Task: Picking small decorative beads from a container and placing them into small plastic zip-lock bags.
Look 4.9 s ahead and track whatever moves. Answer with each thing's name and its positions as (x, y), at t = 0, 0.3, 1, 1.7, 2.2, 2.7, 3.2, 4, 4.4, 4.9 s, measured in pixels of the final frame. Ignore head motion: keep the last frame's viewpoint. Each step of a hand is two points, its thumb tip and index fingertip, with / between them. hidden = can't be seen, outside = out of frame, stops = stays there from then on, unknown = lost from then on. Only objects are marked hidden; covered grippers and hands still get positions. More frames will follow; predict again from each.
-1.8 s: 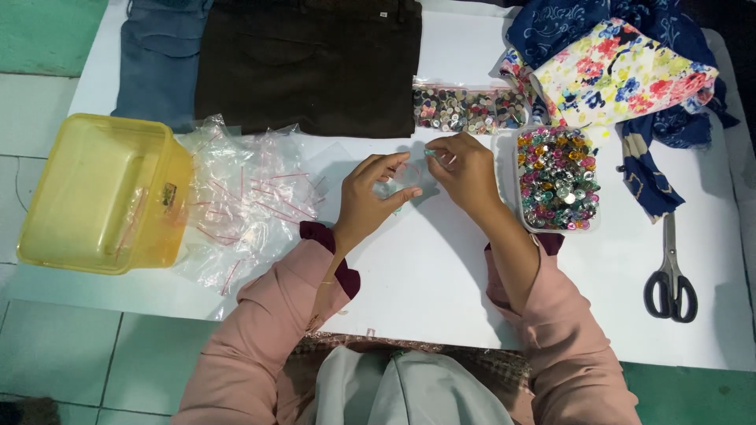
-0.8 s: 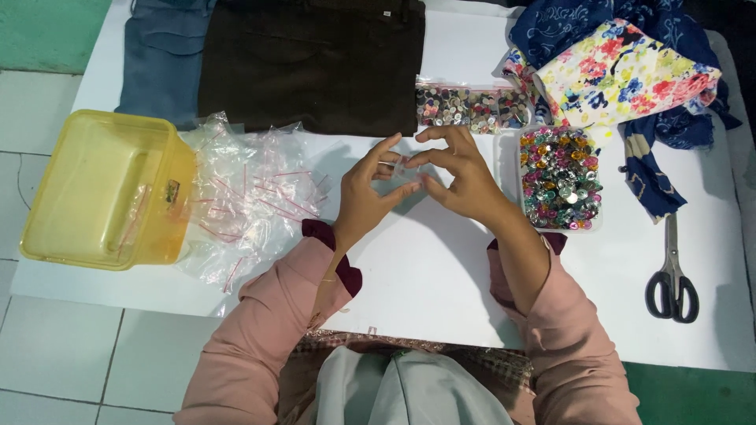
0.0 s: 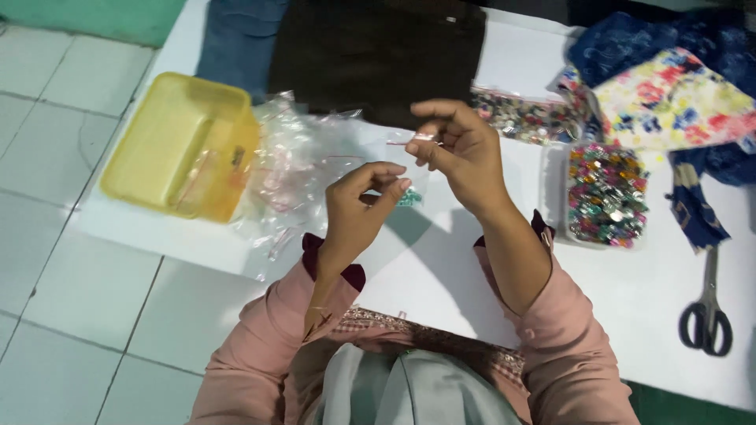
small zip-lock bag with teal beads: (410, 172) (288, 166) (244, 145) hidden hidden hidden hidden hidden hidden hidden
left hand: (409, 181)/(403, 172) (274, 167)/(265, 166) (202, 156)/(191, 139) (199, 171)/(205, 157) (162, 137)/(153, 112) (559, 187)/(574, 163) (583, 175)/(604, 157) (591, 176)/(610, 164) (564, 174)/(576, 167) (467, 169)/(472, 165)
right hand: (405, 146)/(416, 108) (273, 157)/(276, 149) (240, 135)/(239, 131) (232, 142)/(237, 146) (238, 133)/(207, 117) (540, 183)/(548, 165) (623, 183)/(630, 167) (613, 185)/(617, 174) (630, 170)/(631, 166) (488, 177)/(488, 173)

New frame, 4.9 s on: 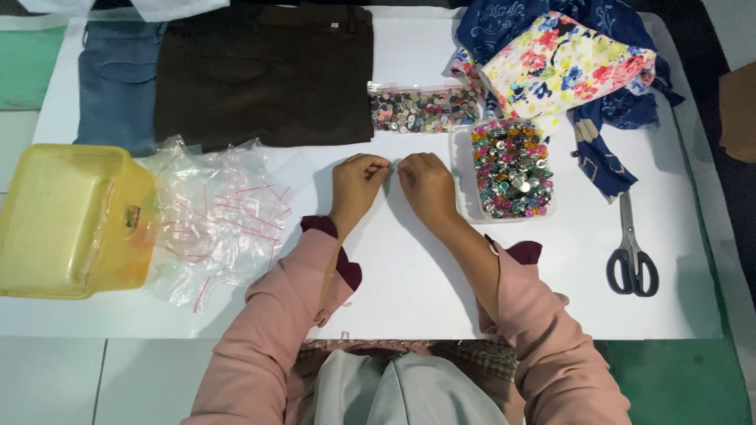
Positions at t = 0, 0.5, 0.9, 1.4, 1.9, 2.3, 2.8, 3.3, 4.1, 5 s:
orange bead: hidden hidden hidden hidden hidden (438, 160) hidden hidden (386, 177) (386, 177)
left hand: (383, 170)/(387, 164) (384, 168)/(387, 158) (437, 169)/(446, 157) (509, 141)/(515, 126) (514, 135)/(513, 130) (439, 162)/(440, 156) (382, 181)/(384, 173) (382, 183)/(387, 170) (499, 154)/(505, 144) (523, 149)/(520, 147)
right hand: (405, 172)/(403, 169) (404, 170)/(400, 169) (484, 158)/(477, 155) (524, 133)/(525, 121) (523, 137)/(522, 126) (487, 137)/(481, 138) (399, 176)/(397, 174) (399, 179)/(396, 177) (565, 142)/(561, 131) (545, 156)/(541, 140)

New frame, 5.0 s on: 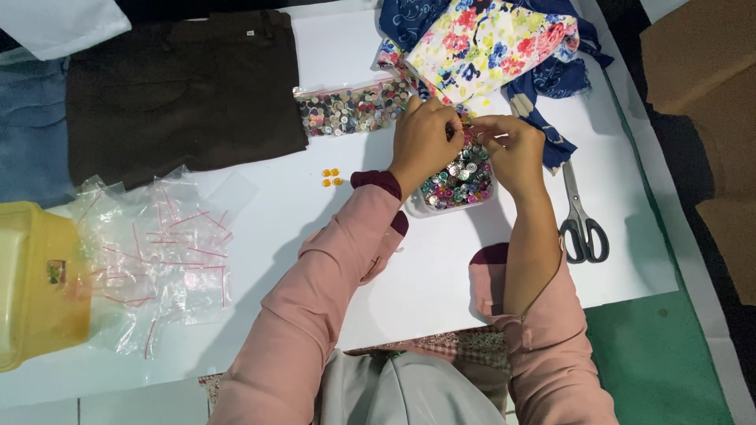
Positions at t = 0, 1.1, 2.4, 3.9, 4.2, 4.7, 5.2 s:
left hand: (458, 134)/(455, 132) (446, 128)/(449, 122) (325, 193)/(323, 192) (443, 137)/(447, 129) (443, 134)/(446, 121) (418, 132)/(426, 126) (317, 201)/(315, 196)
right hand: (482, 137)/(474, 122) (468, 143)/(470, 133) (342, 192)/(339, 186) (468, 137)/(460, 125) (464, 135)/(458, 125) (460, 126)/(460, 117) (355, 180)/(347, 178)

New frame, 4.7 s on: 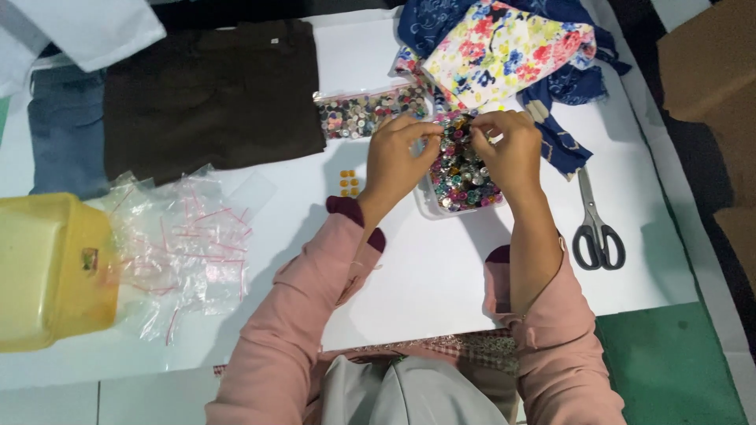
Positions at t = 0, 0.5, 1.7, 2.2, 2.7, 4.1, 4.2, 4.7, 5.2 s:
small clear zip-lock bag: hidden hidden hidden hidden (201, 246) (310, 244) (309, 242) (310, 240) (294, 232)
left hand: (433, 137)/(441, 131) (334, 201)/(332, 197) (320, 215)/(321, 205) (208, 272)/(199, 253) (229, 277)/(191, 246) (329, 244)/(297, 230) (312, 238)/(295, 219) (315, 236)/(305, 213) (318, 230)/(283, 201)
right hand: (474, 132)/(474, 123) (371, 182)/(363, 180) (339, 212)/(338, 210) (234, 239)/(229, 225) (202, 231)/(206, 225) (317, 230)/(311, 225) (320, 229)/(310, 225) (313, 237)/(312, 221) (352, 204)/(347, 196)

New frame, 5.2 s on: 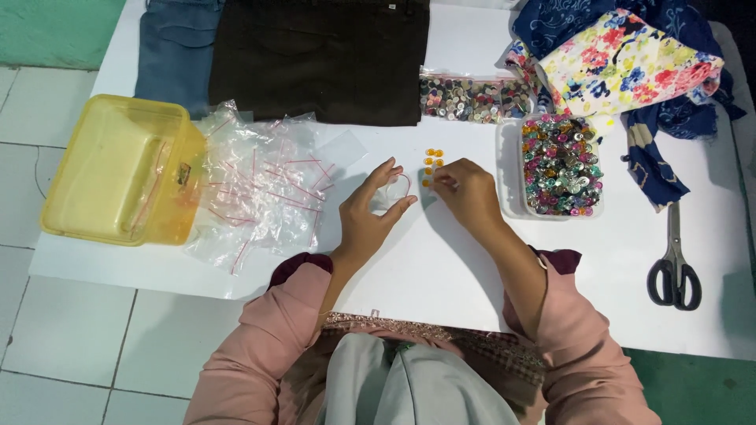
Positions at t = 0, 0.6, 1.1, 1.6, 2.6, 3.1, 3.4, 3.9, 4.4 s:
right hand: (438, 184)/(436, 175) (429, 179)/(429, 169) (406, 183)/(409, 166) (433, 179)/(430, 167) (403, 181)/(399, 176) (443, 167)/(443, 158) (435, 166)/(435, 157) (417, 166)/(417, 156) (403, 179)/(402, 166)

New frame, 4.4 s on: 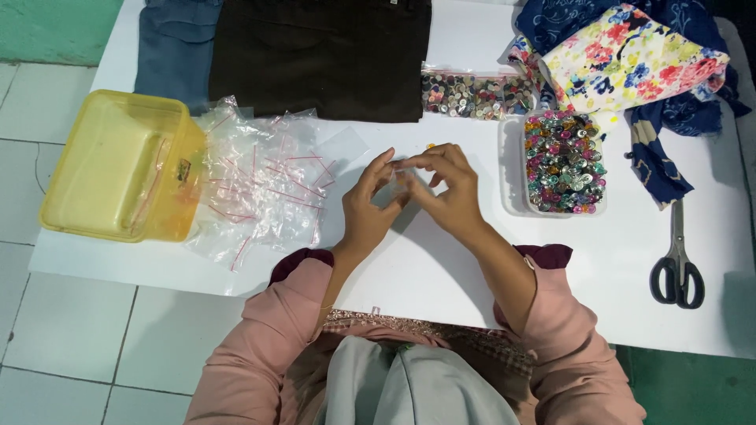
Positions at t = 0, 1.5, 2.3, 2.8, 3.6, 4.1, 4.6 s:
small clear zip-lock bag: (396, 187) (396, 190) (398, 186) (399, 185) (177, 200) (90, 206) (136, 208)
orange bead: (430, 146) (398, 170) hidden hidden hidden hidden hidden
left hand: (410, 194)/(389, 151) (413, 195)/(391, 154) (411, 192)/(386, 149) (388, 173)/(389, 165) (137, 201)/(129, 202) (50, 197)/(31, 174) (124, 226)/(128, 220)
right hand: (405, 175)/(404, 162) (397, 174)/(394, 162) (410, 176)/(408, 166) (388, 203)/(388, 165) (201, 215)/(208, 197) (131, 196)/(123, 208) (167, 211)/(152, 215)

